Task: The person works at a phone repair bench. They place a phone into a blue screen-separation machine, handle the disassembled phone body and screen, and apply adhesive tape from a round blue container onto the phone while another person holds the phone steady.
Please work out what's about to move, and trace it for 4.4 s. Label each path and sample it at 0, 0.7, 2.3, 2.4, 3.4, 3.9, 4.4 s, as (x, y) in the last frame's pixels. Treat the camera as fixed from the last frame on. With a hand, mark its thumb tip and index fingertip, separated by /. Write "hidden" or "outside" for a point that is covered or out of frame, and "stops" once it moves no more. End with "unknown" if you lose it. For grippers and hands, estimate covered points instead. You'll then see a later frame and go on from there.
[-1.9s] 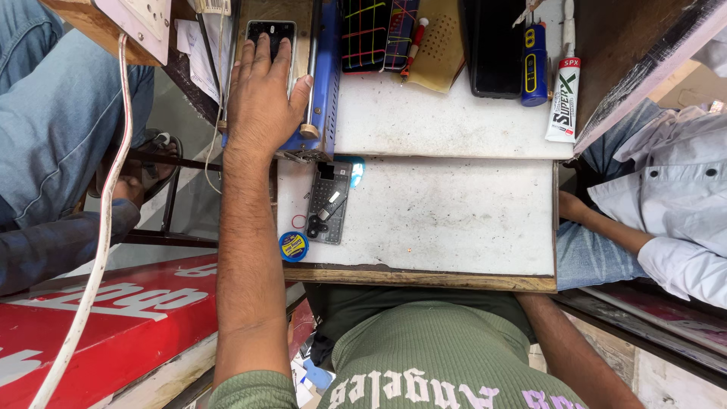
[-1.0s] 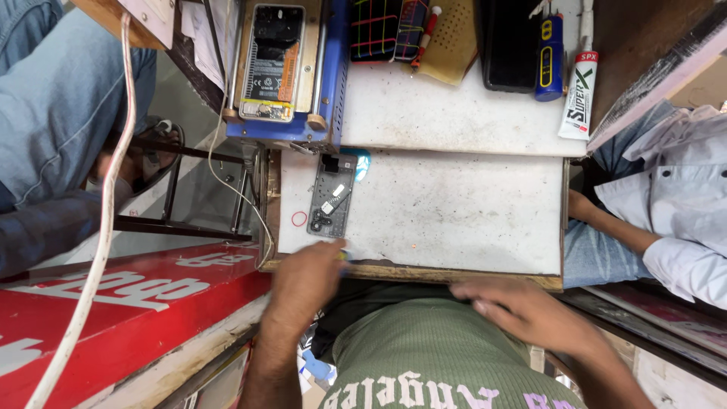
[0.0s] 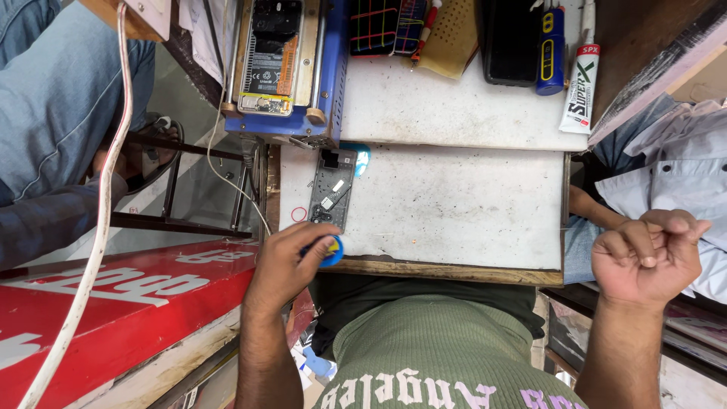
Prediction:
off-white charging cable: (228, 182) (228, 182) (228, 182) (228, 182) (214, 146) (248, 128) (358, 269)
right hand: (703, 224)/(682, 242) (682, 232)/(647, 258) (656, 225)/(685, 202) (649, 219)/(675, 196) (596, 216)/(604, 200) (489, 219)/(481, 208) (411, 244)/(406, 252)

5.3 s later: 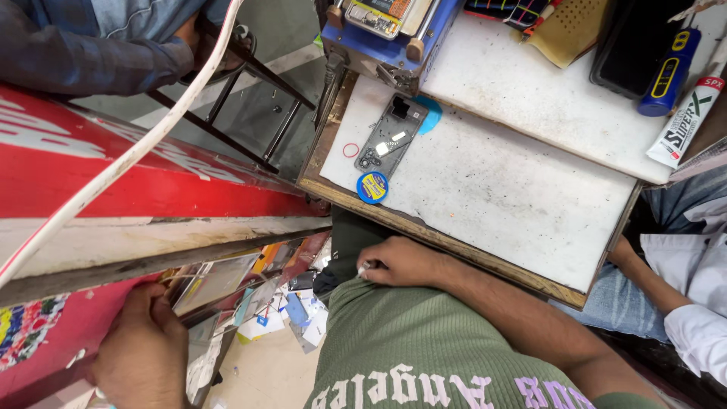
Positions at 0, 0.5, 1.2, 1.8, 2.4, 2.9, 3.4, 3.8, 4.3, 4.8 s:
off-white charging cable: (363, 268) (298, 280) hidden hidden hidden hidden hidden hidden hidden hidden
left hand: (164, 300)/(158, 298) (204, 285)/(196, 283) (329, 247)/(329, 243) (347, 196)/(346, 189) (386, 37)/outside (348, 252)/(343, 255) (281, 316)/(278, 310) (271, 339)/(266, 335) (291, 341)/(289, 341) (355, 289)/(348, 286)
right hand: (362, 277)/(358, 270) (359, 287)/(347, 283) (367, 274)/(357, 262) (484, 265)/(469, 249) (483, 250)/(477, 237) (475, 249)/(469, 239) (474, 248)/(471, 237) (477, 249)/(471, 240) (474, 250)/(467, 240) (366, 303)/(353, 284)

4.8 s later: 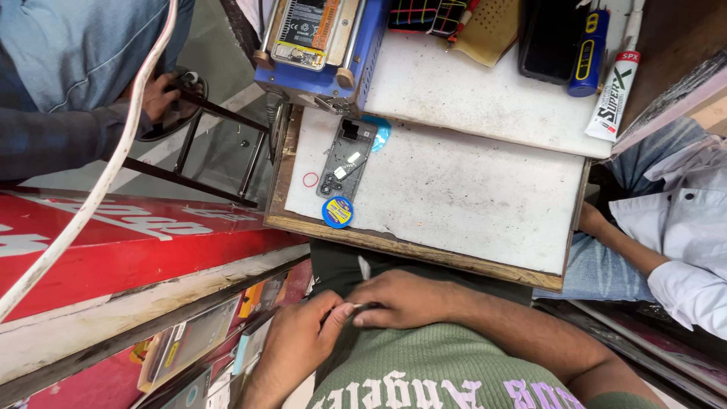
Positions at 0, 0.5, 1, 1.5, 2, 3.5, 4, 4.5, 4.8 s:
white charging cable: (356, 304) (462, 275) (508, 269) (437, 261) (482, 235) (424, 207) (415, 209) (360, 177) (224, 296)
left hand: (346, 310)/(339, 308) (282, 279)/(283, 278) (250, 220)/(245, 220) (359, 251)/(356, 235) (307, 205)/(308, 192) unknown
right hand: (358, 323)/(343, 306) outside outside/(718, 244) (475, 271)/(463, 300) (581, 258)/(572, 282) (491, 271)/(464, 291) (479, 272)/(451, 292) (452, 250)/(428, 265) (426, 238)/(430, 242)

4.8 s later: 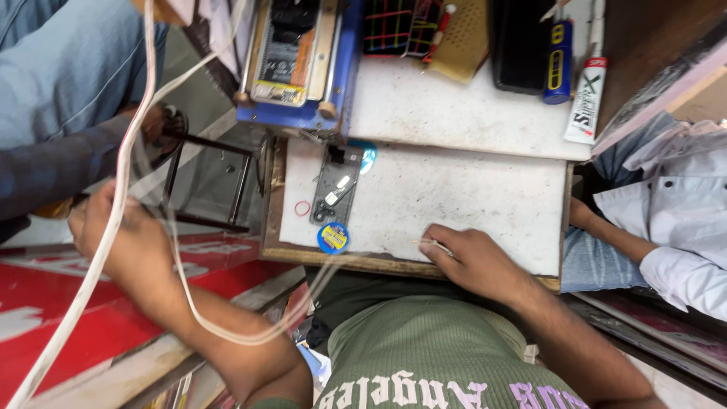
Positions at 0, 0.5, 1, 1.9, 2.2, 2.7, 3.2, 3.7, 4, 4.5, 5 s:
white charging cable: (227, 335) (256, 186) (250, 97) (241, 218) (268, 195) (224, 206) (227, 203) (225, 204) (223, 202) (215, 205) (213, 203)
smartphone with colourful plaid pattern: (423, 26) (423, 26) (423, 26) (423, 26) (423, 26) (423, 26) (429, 19) (426, 22) (459, 6) (427, 76) (434, 73)
left hand: (135, 199)/(119, 175) (357, 189)/(353, 166) (253, 127)/(237, 113) (176, 180)/(177, 181) (178, 151)/(155, 131) (397, 126)/(393, 117) (400, 138)/(397, 132) (397, 138)/(395, 122) (395, 131)/(396, 115) (420, 122)/(415, 107) (411, 124)/(405, 112)
right hand: (422, 250)/(426, 254) (366, 184)/(360, 182) (393, 216)/(383, 216) (492, 262)/(469, 262) (490, 222)/(475, 209) (445, 42)/(443, 11) outside outside/(433, 1) outside (455, 68)/(440, 71) (460, 69)/(451, 70)

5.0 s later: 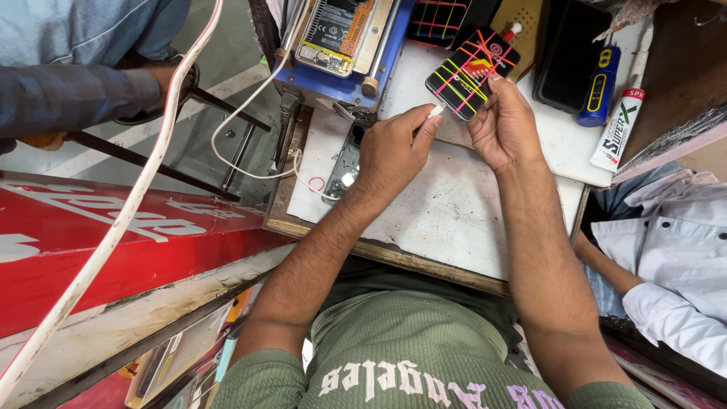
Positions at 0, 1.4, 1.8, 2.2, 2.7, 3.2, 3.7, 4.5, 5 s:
white charging cable: (227, 162) (209, 159) (249, 116) (243, 147) stops
smartphone with colourful plaid pattern: (473, 74) (440, 25) (438, 22) (438, 22) (432, 13) (441, 10) (441, 10) (441, 10) (445, 2)
left hand: (438, 120)/(433, 108) (260, 170)/(244, 147) (276, 137)/(276, 122) (408, 118)/(409, 98) (446, 56)/(434, 33) (363, 20)/outside (340, 34)/(325, 12) (357, 41)/(339, 20) (359, 43)/(340, 18)
right hand: (495, 75)/(485, 75) outside (465, 58)/(465, 40) (471, 235)/(464, 227) (463, 237)/(457, 230) (456, 239)/(450, 232) (463, 224)/(456, 214) (476, 3)/outside outside

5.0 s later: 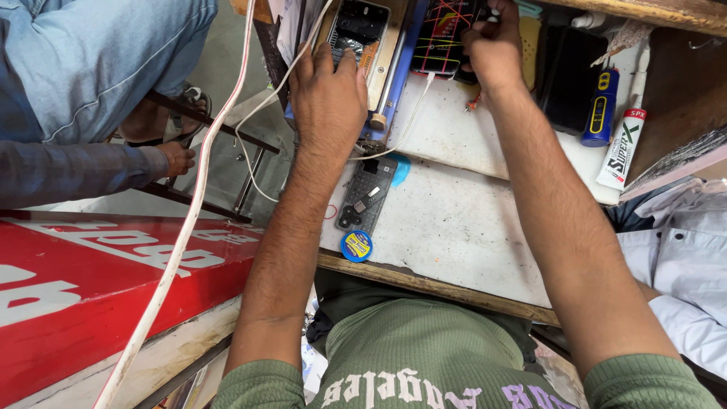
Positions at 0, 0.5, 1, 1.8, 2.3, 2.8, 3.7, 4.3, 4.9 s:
smartphone with colourful plaid pattern: (444, 35) (448, 40) (471, 61) (445, 40) (439, 46) stops
left hand: (363, 73)/(345, 51) (363, 72)/(346, 52) (357, 74)/(342, 51) (358, 73)/(342, 50) (359, 71)/(343, 47) (357, 73)/(336, 46) (352, 75)/(334, 45) (350, 80)/(336, 50) (351, 101)/(337, 65)
right hand: (461, 26)/outside (460, 25)/(468, 22) (473, 74)/(481, 64) (466, 18)/(463, 15) (468, 183)/(458, 177) (455, 195)/(448, 187) (450, 196)/(445, 187) (449, 198)/(442, 191) (451, 202)/(443, 194)

